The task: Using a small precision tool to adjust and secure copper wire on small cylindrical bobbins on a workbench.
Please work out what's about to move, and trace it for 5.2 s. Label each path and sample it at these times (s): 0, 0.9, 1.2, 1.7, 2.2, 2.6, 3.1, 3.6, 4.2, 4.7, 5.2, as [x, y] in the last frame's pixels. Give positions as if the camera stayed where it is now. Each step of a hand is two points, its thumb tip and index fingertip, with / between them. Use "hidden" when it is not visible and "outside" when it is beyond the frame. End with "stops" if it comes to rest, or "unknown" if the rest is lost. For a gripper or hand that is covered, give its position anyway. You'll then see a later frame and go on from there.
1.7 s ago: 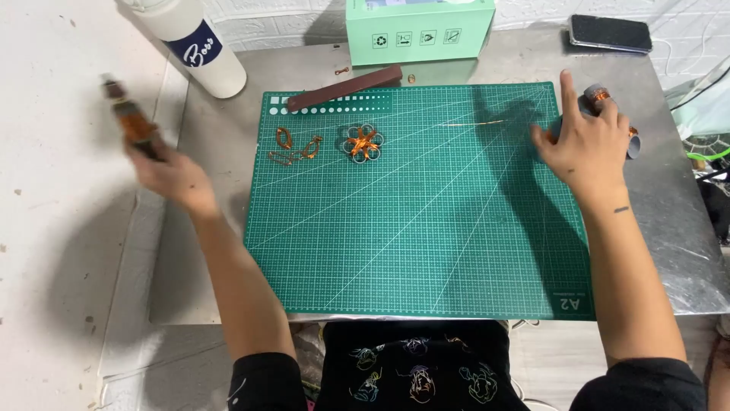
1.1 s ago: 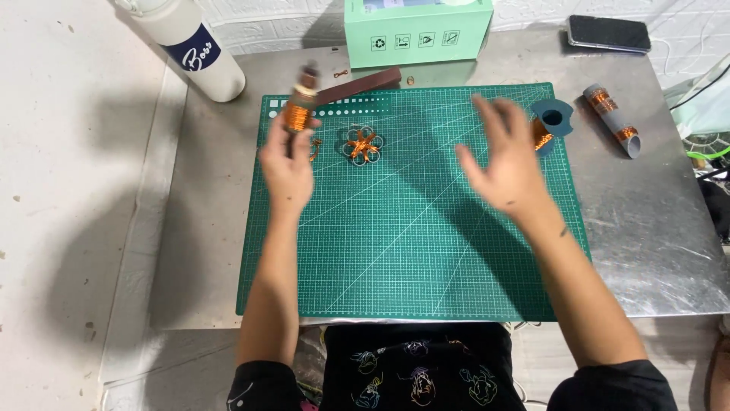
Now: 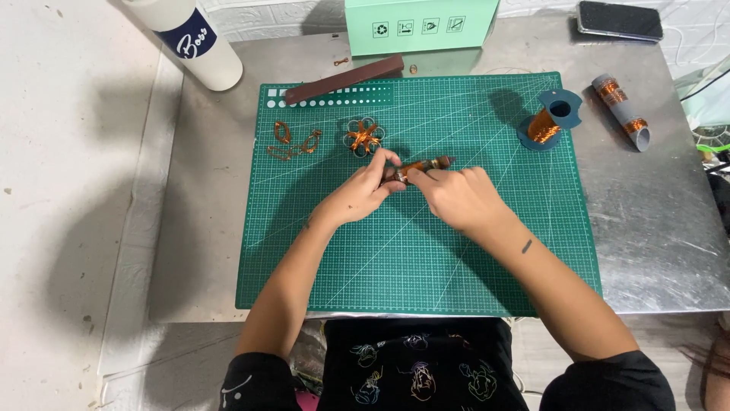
copper-wound pointed bobbin tool: [413, 171] [430, 190] [438, 198] [412, 163] [428, 191] [445, 207] [437, 188] [419, 163] [426, 219] [394, 160] [418, 225]
left hand: [398, 183]/[399, 168] [412, 200]/[412, 187] [421, 208]/[420, 192] [401, 173]/[395, 162] [413, 203]/[412, 192] [420, 206]/[426, 206] [424, 180]/[401, 125] [429, 175]/[421, 147] [418, 237]/[419, 203] [398, 176]/[387, 152] [410, 238]/[411, 209]
right hand: [424, 178]/[415, 178] [430, 154]/[421, 160] [433, 165]/[421, 165] [419, 191]/[412, 186] [428, 183]/[424, 173] [437, 208]/[432, 214] [448, 184]/[423, 181] [433, 165]/[416, 151] [439, 172]/[437, 174] [428, 190]/[427, 189] [435, 181]/[435, 181]

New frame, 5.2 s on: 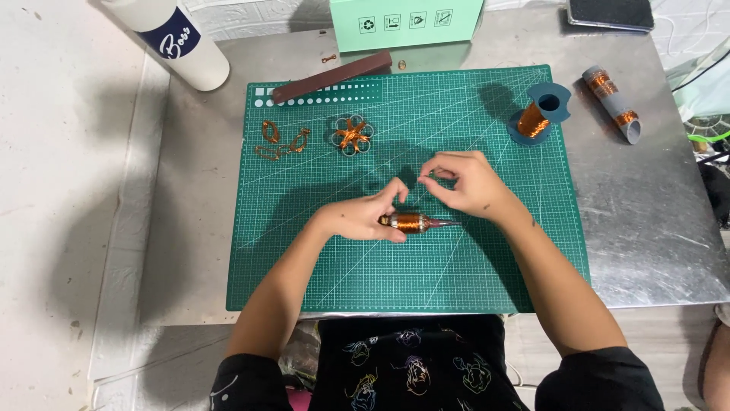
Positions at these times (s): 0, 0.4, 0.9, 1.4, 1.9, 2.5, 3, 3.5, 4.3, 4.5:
copper-wound pointed bobbin tool: [408, 223] [388, 159] [403, 211] [387, 163] [397, 213] [383, 160] [400, 223] [392, 165] [398, 216] [392, 191]
left hand: [400, 236]/[401, 207] [391, 173]/[382, 153] [400, 220]/[406, 199] [389, 171]/[392, 161] [392, 220]/[401, 206] [384, 168]/[389, 154] [397, 228]/[403, 222] [391, 172]/[402, 164] [393, 222]/[396, 221] [391, 197]/[391, 197]
right hand: [424, 178]/[424, 178] [422, 186]/[426, 186] [419, 174]/[415, 173] [415, 186]/[415, 185] [416, 171]/[413, 173] [409, 184]/[409, 185] [410, 183]/[410, 185] [407, 185]/[409, 184] stops

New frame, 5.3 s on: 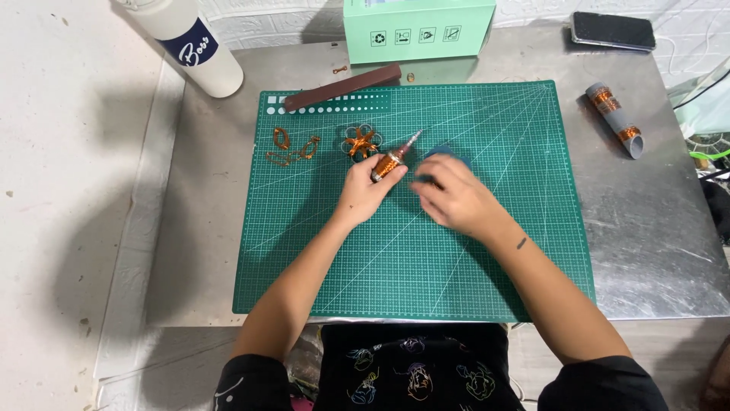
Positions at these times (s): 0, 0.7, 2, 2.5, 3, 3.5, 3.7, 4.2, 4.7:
copper-wound pointed bobbin tool: [387, 166] [299, 129] [379, 164] [395, 186] [419, 222] [392, 172] [398, 206] [403, 183] [410, 222]
blue spool of copper wire: [439, 167] [473, 165] [536, 149] stops
left hand: [401, 172]/[397, 170] [304, 117]/[315, 128] [399, 163]/[399, 159] [413, 199]/[405, 171] [407, 223]/[417, 203] [382, 180]/[375, 154] [383, 209]/[395, 180] [389, 188]/[390, 169] [396, 224]/[407, 198]
right hand: [417, 191]/[418, 190] [437, 174]/[452, 135] [406, 197]/[409, 161] [418, 184]/[421, 190] [425, 185]/[421, 186] [416, 195]/[414, 193] [417, 191]/[411, 188] [413, 205]/[413, 205] [413, 196]/[412, 194]

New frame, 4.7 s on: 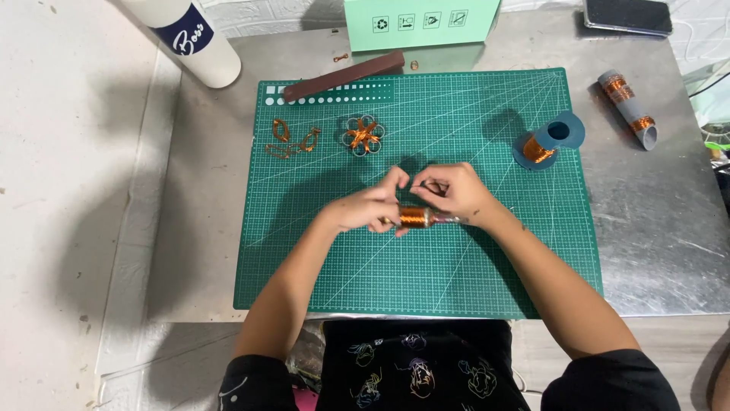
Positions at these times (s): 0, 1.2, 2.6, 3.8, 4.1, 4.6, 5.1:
copper-wound pointed bobbin tool: [413, 217] [426, 221] [421, 214] [423, 212] [400, 165] [411, 225] [401, 185]
left hand: [399, 219]/[410, 192] [411, 222]/[420, 196] [411, 216]/[415, 194] [411, 213]/[417, 190] [387, 175]/[380, 150] [397, 226]/[409, 196] [391, 189]/[394, 170]

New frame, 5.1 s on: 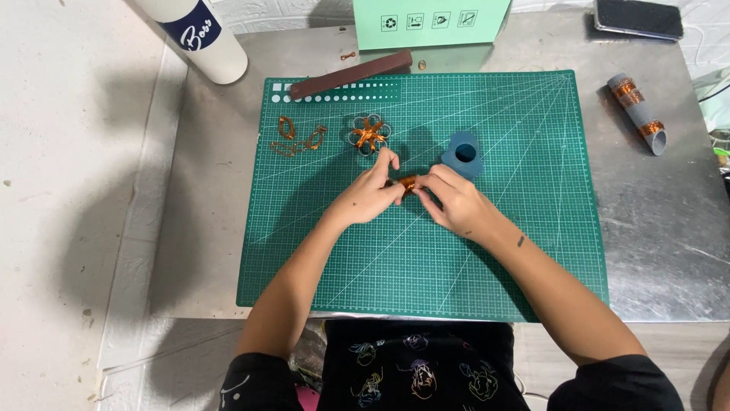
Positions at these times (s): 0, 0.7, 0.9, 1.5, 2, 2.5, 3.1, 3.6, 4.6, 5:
copper-wound pointed bobbin tool: [407, 185] [402, 160] [400, 156] [370, 135] [341, 124] [279, 109] [233, 117] [182, 126] [408, 169] [405, 172]
blue spool of copper wire: [461, 160] [461, 160] [461, 160] [452, 163] [465, 166] [476, 165] [469, 184] [497, 173] [565, 144] [565, 144]
left hand: [396, 189]/[400, 170] [412, 168]/[410, 165] [409, 163]/[408, 166] [380, 136]/[387, 138] [350, 124]/[357, 127] [287, 107]/[295, 110] [236, 111]/[247, 117] [183, 119]/[195, 130] [422, 182]/[424, 169] [415, 187]/[421, 173]
right hand: [418, 189]/[414, 187] [415, 189]/[409, 182] [414, 196]/[407, 179] [435, 175]/[440, 146] [454, 173]/[452, 136] [473, 178]/[480, 125] [451, 197]/[461, 136] [518, 173]/[539, 105] [416, 202]/[403, 187] [411, 187]/[403, 172]

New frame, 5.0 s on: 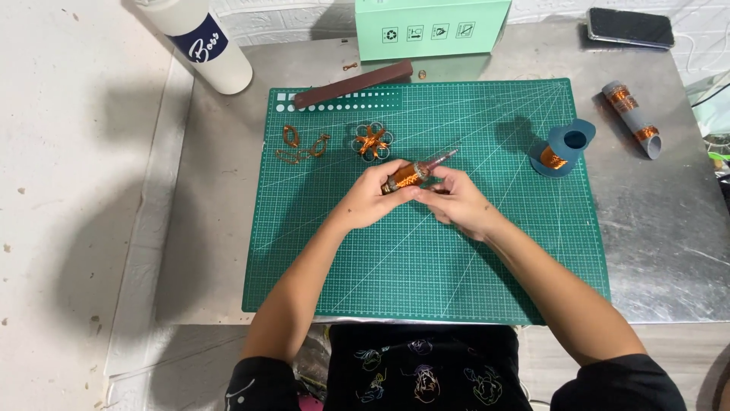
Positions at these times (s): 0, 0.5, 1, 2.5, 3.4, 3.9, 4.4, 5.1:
copper-wound pointed bobbin tool: [406, 177] [413, 206] [415, 203] [418, 203] [423, 220] [416, 178] [411, 187] [417, 188]
left hand: [416, 192]/[422, 178] [396, 211]/[413, 180] [407, 202]/[409, 185] [410, 201]/[414, 183] [407, 221]/[419, 194] [402, 184]/[401, 169] [397, 196]/[398, 170] [404, 190]/[407, 176]
right hand: [413, 192]/[404, 177] [420, 203]/[414, 199] [415, 194]/[416, 192] [420, 193]/[418, 191] [428, 189]/[425, 186] [423, 198]/[425, 200] [419, 189]/[430, 198] [421, 196]/[421, 195]

